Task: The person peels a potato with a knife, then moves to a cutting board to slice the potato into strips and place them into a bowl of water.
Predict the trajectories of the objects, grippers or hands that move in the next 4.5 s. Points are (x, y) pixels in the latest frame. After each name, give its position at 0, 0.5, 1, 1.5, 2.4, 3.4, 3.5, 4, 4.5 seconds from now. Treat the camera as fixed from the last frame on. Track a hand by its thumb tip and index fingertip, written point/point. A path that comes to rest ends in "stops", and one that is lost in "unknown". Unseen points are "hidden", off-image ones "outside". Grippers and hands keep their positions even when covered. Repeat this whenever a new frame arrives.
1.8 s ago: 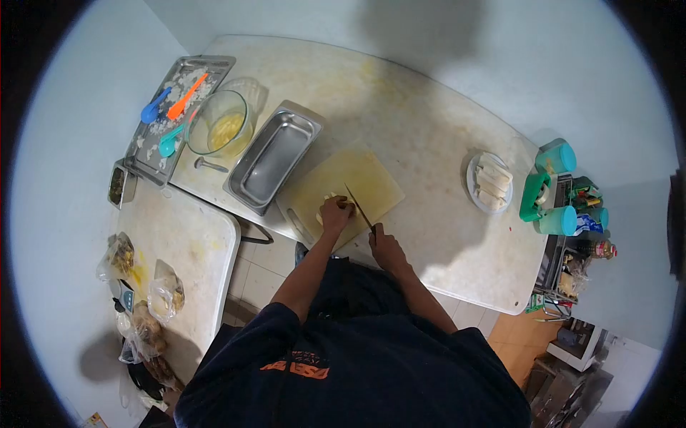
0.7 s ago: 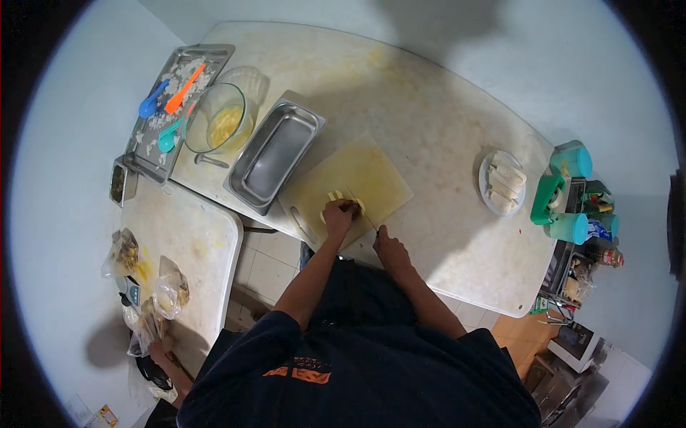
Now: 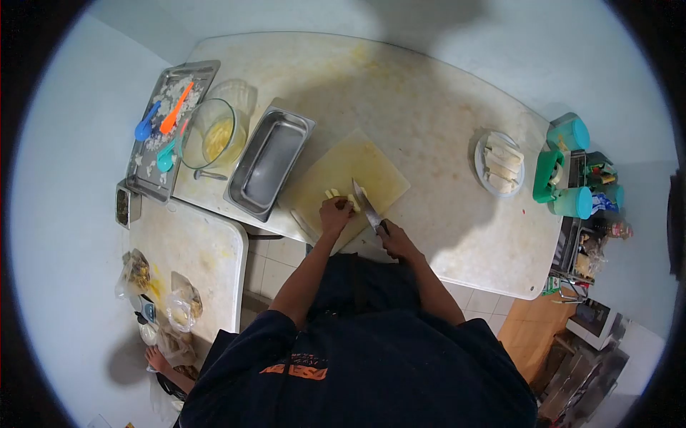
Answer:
kitchen knife with black handle: (370, 211) (364, 215) (370, 220) (361, 209) (337, 217) (226, 150) (227, 141) (351, 202) (330, 203)
bunch of potato strips: (341, 199) (340, 201) (341, 200) (339, 199) (327, 200) (214, 139) stops
pair of potato slices: hidden (364, 196) (364, 196) (364, 196) (327, 194) hidden hidden (327, 192) (325, 186)
left hand: (353, 203)/(347, 201) (349, 205)/(345, 202) (348, 205)/(343, 203) (350, 206)/(347, 204) (329, 208)/(319, 190) (206, 145)/(200, 140) (205, 149)/(202, 144) (308, 197)/(306, 185) (328, 197)/(326, 177)
right hand: (377, 230)/(381, 229) (374, 236)/(381, 231) (373, 239)/(379, 232) (371, 228)/(376, 231) (345, 230)/(351, 227) (232, 163)/(237, 154) (231, 157)/(236, 149) (352, 223)/(357, 222) (330, 223)/(336, 222)

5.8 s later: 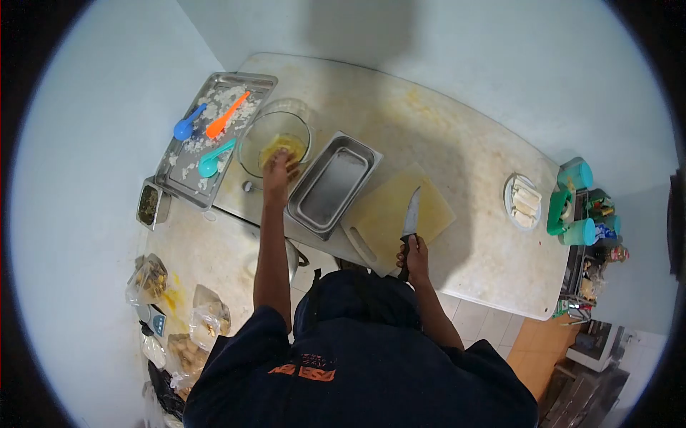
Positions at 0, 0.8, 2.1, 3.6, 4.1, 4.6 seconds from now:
kitchen knife with black handle: (409, 227) (436, 243) (457, 248) (430, 234) (429, 235) (437, 252)
yellowish plastic cutting board: (398, 218) (398, 217) (416, 218) stops
left hand: (283, 150)/(289, 151) (381, 243)/(365, 228) (416, 279)/(411, 267) (316, 229)/(295, 228) (274, 169)/(270, 177) (288, 166)/(292, 168)
right hand: (411, 236)/(407, 240) (434, 264)/(434, 264) (460, 266)/(462, 257) (427, 255)/(434, 255) (421, 254)/(426, 258) (422, 267)/(427, 271)

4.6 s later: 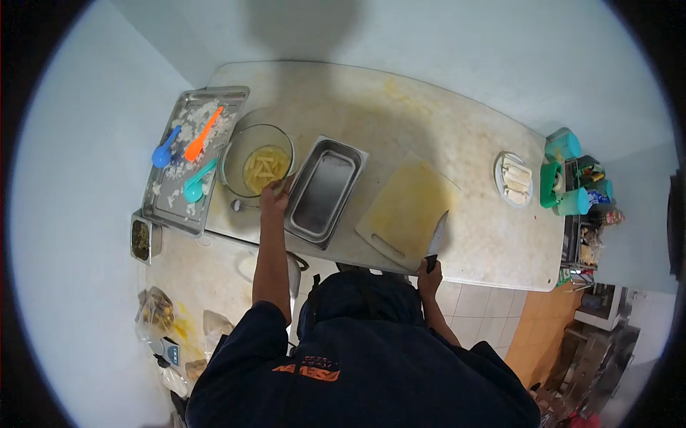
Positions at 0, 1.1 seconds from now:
kitchen knife with black handle: (436, 243) (464, 234)
rectangular steel pan: (325, 190) (341, 183)
left hand: (274, 179)/(279, 180) (323, 230)/(305, 219)
right hand: (424, 259)/(428, 262) (422, 256)/(430, 239)

